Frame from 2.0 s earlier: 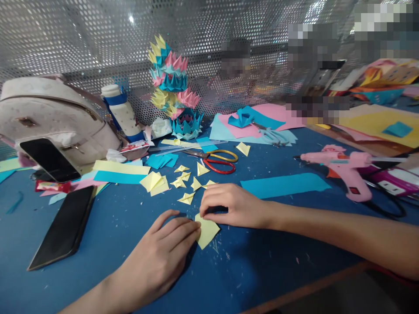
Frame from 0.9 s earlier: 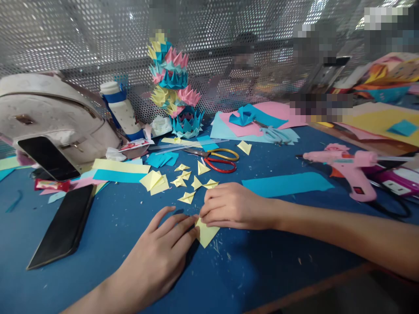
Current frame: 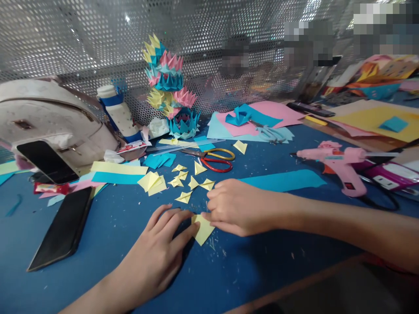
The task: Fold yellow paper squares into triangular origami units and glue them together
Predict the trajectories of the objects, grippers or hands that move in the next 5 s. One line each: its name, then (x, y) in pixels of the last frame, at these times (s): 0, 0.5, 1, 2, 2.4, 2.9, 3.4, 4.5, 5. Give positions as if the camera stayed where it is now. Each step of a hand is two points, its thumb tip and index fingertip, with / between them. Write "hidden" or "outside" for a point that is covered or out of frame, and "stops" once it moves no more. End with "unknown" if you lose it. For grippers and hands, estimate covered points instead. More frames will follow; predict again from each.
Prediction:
small yellow origami paper square: (202, 229) (201, 226) (204, 219) (205, 219) (206, 220) (205, 221) (204, 221) (207, 219) (202, 217)
right hand: (209, 225)/(222, 223) (209, 219)/(213, 221) (205, 206)/(195, 207) (204, 211)/(200, 209) (204, 216)/(202, 217) (204, 217)/(204, 220) (202, 218)/(207, 218) (214, 222)/(214, 221) (204, 212)/(207, 213)

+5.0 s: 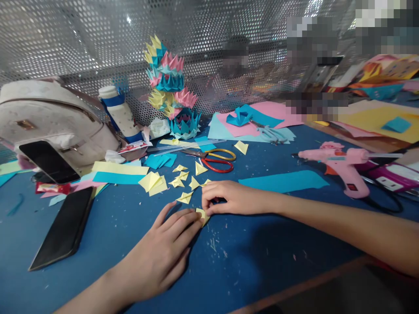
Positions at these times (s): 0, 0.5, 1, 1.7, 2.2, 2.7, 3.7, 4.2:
left hand: (183, 247)/(210, 222) (182, 251)/(209, 233) (183, 250)/(209, 234) (183, 249)/(212, 230) (184, 249)/(211, 227) (197, 261)/(214, 230) (197, 262)/(213, 232) (194, 257)/(212, 230)
right hand: (206, 213)/(208, 214) (206, 216)/(208, 217) (210, 219)/(211, 222) (204, 217)/(209, 214) (203, 217)/(208, 214) (203, 216)/(207, 213) (216, 215)/(216, 217) (215, 232)/(211, 232)

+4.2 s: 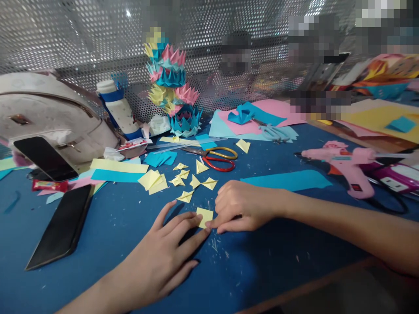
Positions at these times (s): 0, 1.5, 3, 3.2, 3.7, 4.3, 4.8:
left hand: (195, 257)/(213, 230) (190, 252)/(210, 240) (190, 247)/(208, 232) (189, 247)/(208, 233) (189, 252)/(208, 233) (192, 250)/(208, 233) (193, 250)/(209, 233)
right hand: (217, 232)/(213, 232) (206, 212)/(204, 207) (210, 204)/(206, 208) (208, 203)/(206, 208) (207, 204)/(212, 206) (205, 208)/(207, 209) (204, 208)/(206, 211)

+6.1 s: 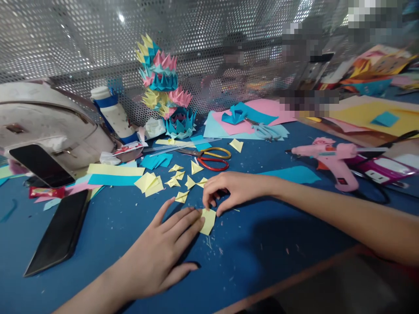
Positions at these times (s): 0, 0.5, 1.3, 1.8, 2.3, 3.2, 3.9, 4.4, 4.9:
small yellow origami paper square: (207, 221) (207, 220) (207, 220) (206, 218) (206, 219) (206, 221) (206, 218) (206, 225) (199, 231)
left hand: (200, 268)/(207, 222) (210, 274)/(217, 227) (209, 267)/(218, 226) (209, 266)/(219, 225) (209, 265)/(218, 226) (208, 263)/(216, 224) (210, 268)/(217, 228) (197, 229)/(208, 233) (178, 221)/(199, 230)
right hand: (214, 218)/(209, 212) (212, 214)/(212, 213) (209, 216)/(212, 212) (232, 228)/(217, 222) (225, 215)/(211, 212) (206, 217)/(207, 210) (211, 213)/(212, 211) (203, 203)/(204, 205) (202, 218)/(206, 218)

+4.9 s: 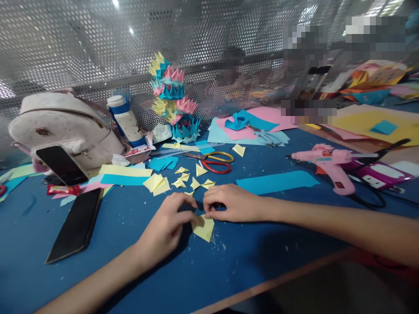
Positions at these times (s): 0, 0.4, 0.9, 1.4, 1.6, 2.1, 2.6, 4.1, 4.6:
left hand: (185, 217)/(204, 226) (200, 256)/(215, 240) (210, 260)/(210, 235) (210, 262)/(210, 235) (210, 261)/(210, 236) (211, 264)/(210, 238) (210, 262)/(211, 233) (197, 244)/(206, 225) (189, 241)/(207, 227)

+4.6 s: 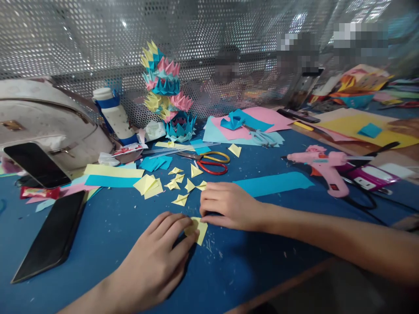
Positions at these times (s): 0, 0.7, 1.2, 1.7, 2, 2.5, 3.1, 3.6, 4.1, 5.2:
left hand: (183, 250)/(202, 233) (186, 253)/(204, 239) (188, 241)/(200, 225) (191, 244)/(197, 226) (188, 238)/(196, 228) (189, 226)/(181, 222) (191, 222)/(192, 226) (186, 213)/(187, 216) (189, 214)/(193, 218) (184, 221)/(193, 221)
right hand: (200, 222)/(205, 216) (200, 215)/(202, 218) (196, 220)/(201, 222) (202, 222)/(212, 222) (203, 227)/(204, 223) (202, 226)/(200, 224) (201, 225)/(202, 226) (201, 228)/(195, 225) stops

